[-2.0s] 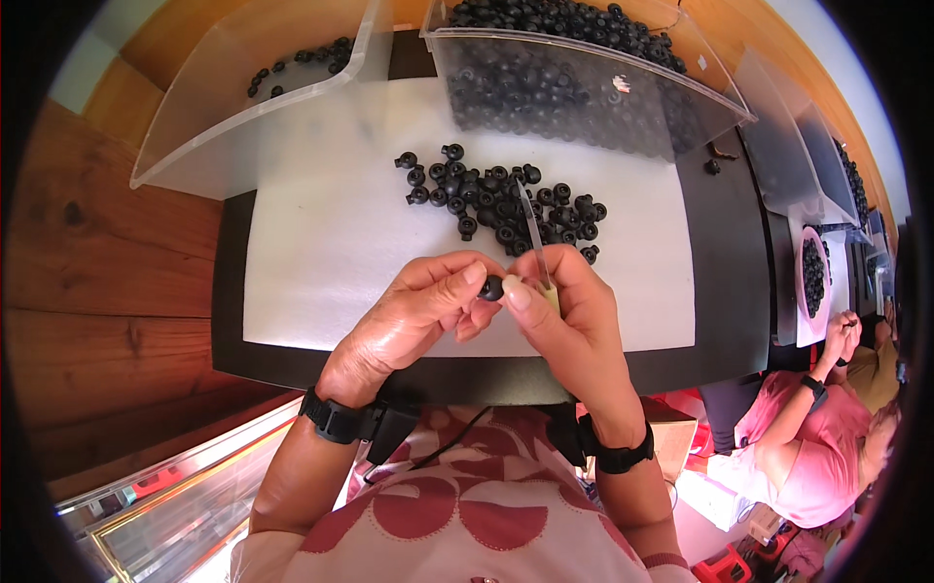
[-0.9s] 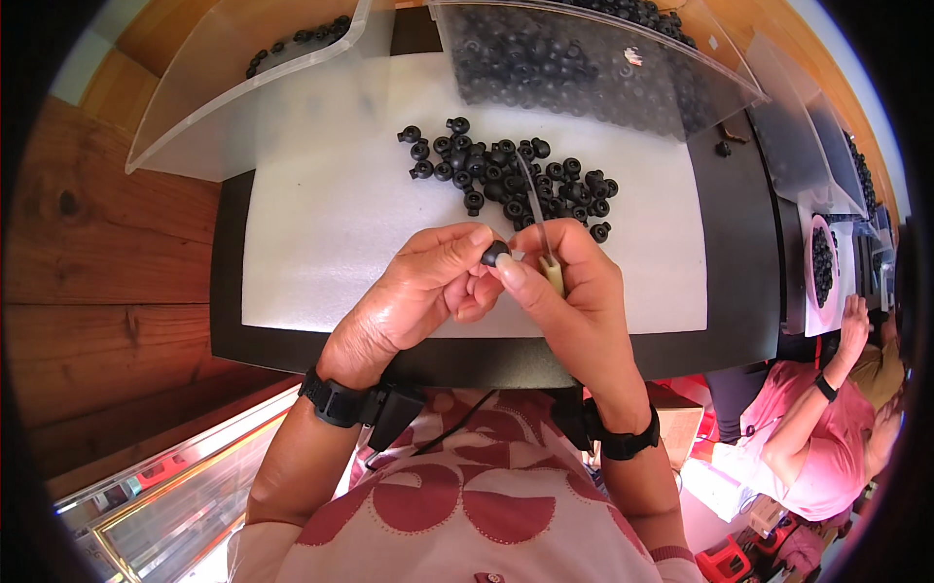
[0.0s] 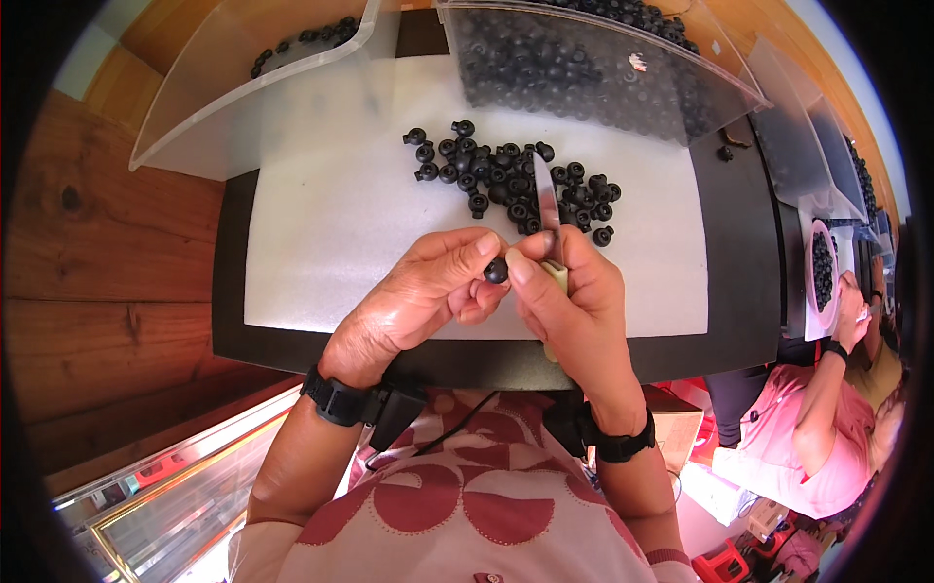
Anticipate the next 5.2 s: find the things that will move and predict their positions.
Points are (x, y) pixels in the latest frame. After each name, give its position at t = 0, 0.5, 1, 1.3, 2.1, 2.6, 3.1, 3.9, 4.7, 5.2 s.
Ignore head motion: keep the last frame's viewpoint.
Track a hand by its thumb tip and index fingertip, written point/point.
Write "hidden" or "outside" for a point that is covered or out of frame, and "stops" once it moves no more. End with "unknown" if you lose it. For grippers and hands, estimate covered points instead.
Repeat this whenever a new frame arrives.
small knife with pale green handle: (552, 240) (514, 295) (511, 287) (513, 285) (511, 278) (521, 246) (555, 237) (571, 263) (569, 276) (556, 242)
black plastic knob: (496, 270) (491, 248) (493, 247) (494, 246) (494, 243) (495, 257) (493, 266) hidden hidden hidden
black plastic knob: (428, 172) (428, 172) (428, 172) (428, 172) (428, 172) (428, 172) (428, 172) (431, 172) (424, 185) (502, 256)
left hand: (484, 225)/(501, 275) (475, 213)/(488, 260) (471, 219)/(482, 252) (471, 218)/(481, 254) (469, 219)/(492, 249) (481, 216)/(501, 264) (466, 219)/(493, 258) (425, 179)/(427, 167) (426, 198)/(425, 181) (480, 229)/(500, 235)
right hand: (515, 263)/(521, 263) (508, 321)/(526, 294) (506, 311)/(526, 289) (505, 309)/(525, 287) (504, 303)/(526, 280) (500, 272)/(526, 251) (527, 264)/(530, 262) (547, 298)/(552, 287) (542, 299)/(548, 284) (517, 271)/(528, 248)

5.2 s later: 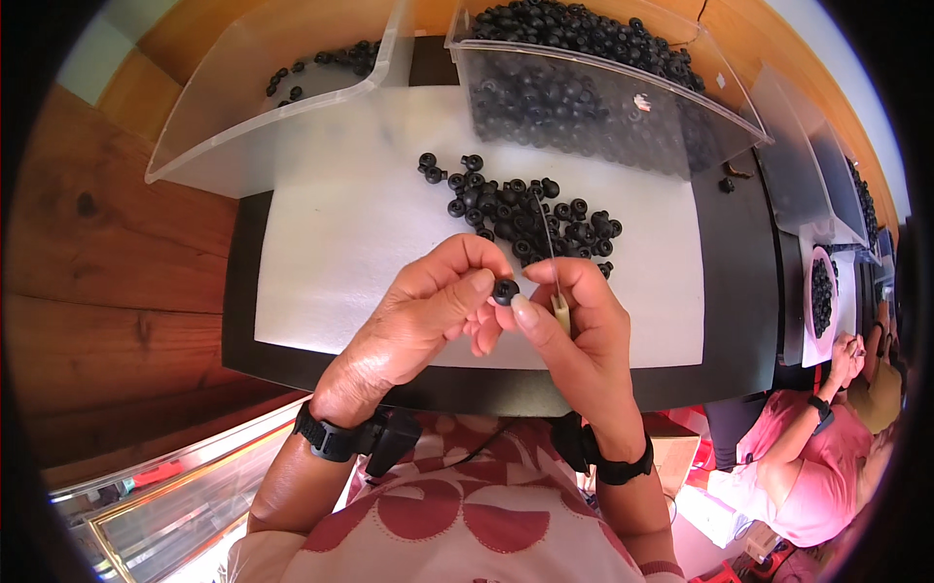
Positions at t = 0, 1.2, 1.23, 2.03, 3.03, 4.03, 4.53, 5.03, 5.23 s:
small knife with pale green handle: (556, 280) (556, 282) (550, 286) (511, 323) (519, 285) (546, 275) (554, 284) stops
black plastic knob: (505, 291) (495, 295) (495, 295) (495, 293) (487, 293) (476, 297) hidden hidden hidden
black plastic knob: (435, 175) (435, 175) (435, 175) (435, 175) (435, 175) (435, 175) (435, 175) (452, 199) (459, 210)
left hand: (485, 266)/(503, 272) (481, 264)/(501, 294) (478, 264)/(500, 293) (469, 262)/(491, 291) (473, 269)/(490, 296) (459, 271)/(484, 291) (212, 89)/(246, 76) (430, 190)/(429, 170) (443, 195)/(428, 183)
right hand: (518, 307)/(530, 284) (527, 301)/(527, 298) (528, 306)/(529, 300) (509, 343)/(524, 325) (512, 308)/(530, 295) (524, 290)/(524, 290) (532, 299)/(531, 299) stops

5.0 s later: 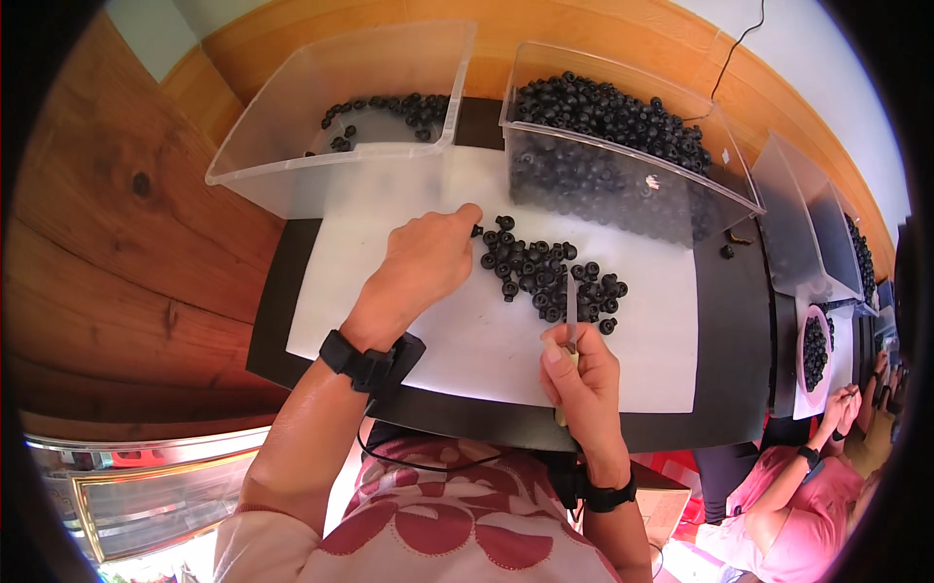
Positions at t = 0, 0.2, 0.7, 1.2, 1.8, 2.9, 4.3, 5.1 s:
small knife with pale green handle: (571, 332) (572, 333) (571, 327) (561, 304) (525, 340) stops
black plastic knob: (486, 252) (492, 262) (509, 290) (518, 320) (511, 306) stops
left hand: (467, 242)/(467, 224) (477, 247)/(465, 235) (508, 273)/(520, 280) (512, 299)/(528, 305) (493, 292)/(511, 294) (498, 300)/(516, 295) (494, 298)/(511, 292) (493, 299)/(508, 293)
right hand: (548, 348)/(546, 347) (548, 349)/(546, 346) (552, 334)/(544, 342) (529, 313)/(539, 317) (527, 358)/(543, 347) (526, 349)/(546, 338) (528, 354)/(544, 345) (527, 353)/(544, 346)

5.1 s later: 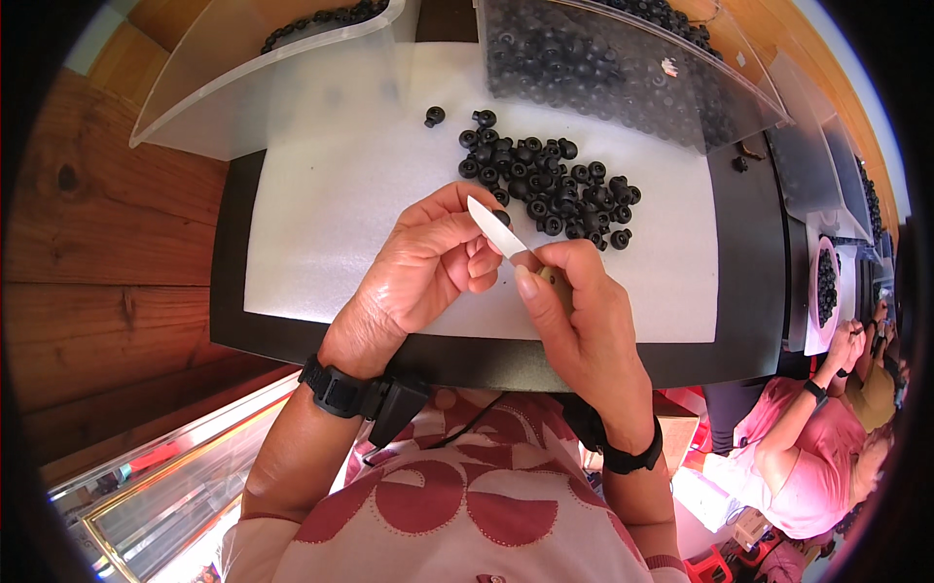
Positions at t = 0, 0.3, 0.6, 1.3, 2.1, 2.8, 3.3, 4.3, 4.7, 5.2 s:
small knife with pale green handle: (524, 258) (525, 258) (525, 253) (522, 226) (569, 228) (578, 257) (573, 277) (577, 232) (540, 229) (565, 226)
black plastic knob: (499, 219) (500, 218) (501, 216) (502, 233) (479, 231) hidden hidden hidden hidden hidden
black plastic knob: (435, 115) (435, 115) (435, 115) (435, 115) (435, 115) (435, 115) (453, 145) (505, 239) (519, 236) (516, 238)
left hand: (476, 211)/(495, 203) (476, 212)/(498, 203) (479, 210)/(496, 202) (479, 218)/(498, 219) (452, 201)/(474, 200) (360, 98)/(378, 90) (434, 131)/(423, 125) (489, 214)/(521, 237) (497, 211)/(518, 239) (497, 216)/(524, 239)
right hand: (525, 278)/(547, 268) (523, 278)/(545, 265) (525, 273)/(546, 261) (500, 242)/(519, 234) (540, 244)/(543, 256) (552, 283)/(556, 280) (546, 305)/(550, 298) (546, 258)/(550, 251) (515, 256)/(528, 244) (529, 245)/(534, 243)

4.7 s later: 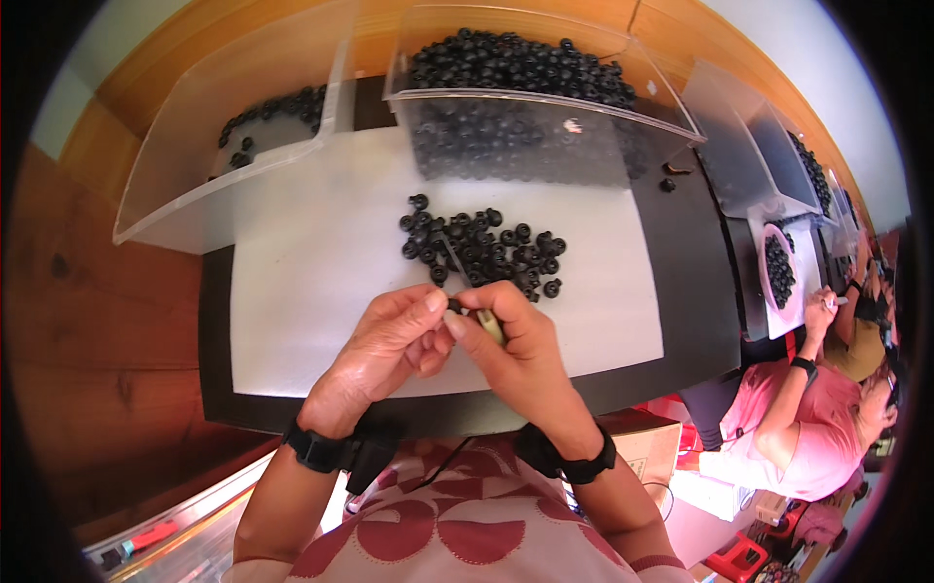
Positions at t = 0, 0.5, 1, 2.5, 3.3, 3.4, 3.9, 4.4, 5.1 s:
small knife with pale green handle: (473, 296) (493, 290) (493, 292) (461, 348) (458, 343) (458, 343) (457, 337) (477, 305) (473, 300)
black plastic knob: (454, 306) (453, 309) (446, 318) (436, 315) (436, 315) (436, 315) (436, 311) (440, 326) (442, 331)
left hand: (434, 288)/(457, 307) (434, 292)/(461, 306) (428, 300)/(451, 310) (411, 291)/(441, 317) (411, 293)/(441, 318) (411, 292)/(441, 317) (412, 296)/(438, 313) (426, 308)/(451, 328) (430, 311)/(448, 324)
right hand: (455, 322)/(464, 310) (464, 312)/(469, 309) (464, 310)/(469, 318) (466, 368)/(477, 349) (462, 363)/(476, 348) (462, 363)/(476, 345) (461, 356)/(474, 341) (472, 328)/(483, 316) (447, 325)/(461, 317)

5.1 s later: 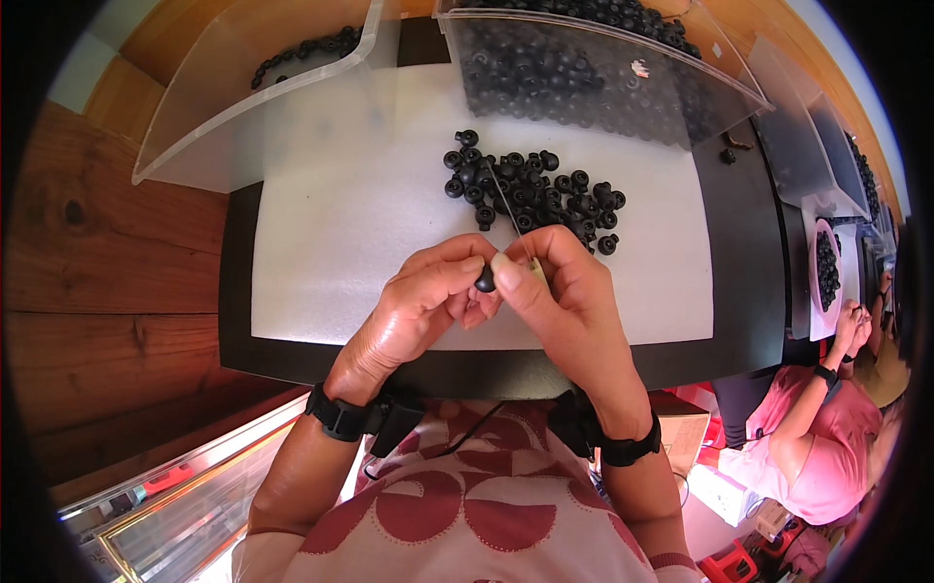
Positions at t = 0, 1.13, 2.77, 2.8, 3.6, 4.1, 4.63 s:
small knife with pale green handle: (525, 245) (576, 272) (567, 250) (563, 249) (580, 265) (575, 261) (561, 244)
black plastic knob: (454, 188) (454, 188) (530, 252) (525, 253) (523, 273) (516, 286) (502, 273)
left hand: (475, 253)/(493, 272) (188, 71)/(215, 66) (523, 252)/(526, 261) (523, 252)/(526, 256) (507, 235)/(531, 268) (505, 245)/(530, 277) (486, 227)/(521, 276)
right hand: (494, 270)/(509, 264) (552, 297)/(554, 297) (525, 276)/(539, 250) (525, 276)/(540, 250) (535, 285)/(541, 256) (528, 280)/(535, 273) (522, 265)/(519, 269)

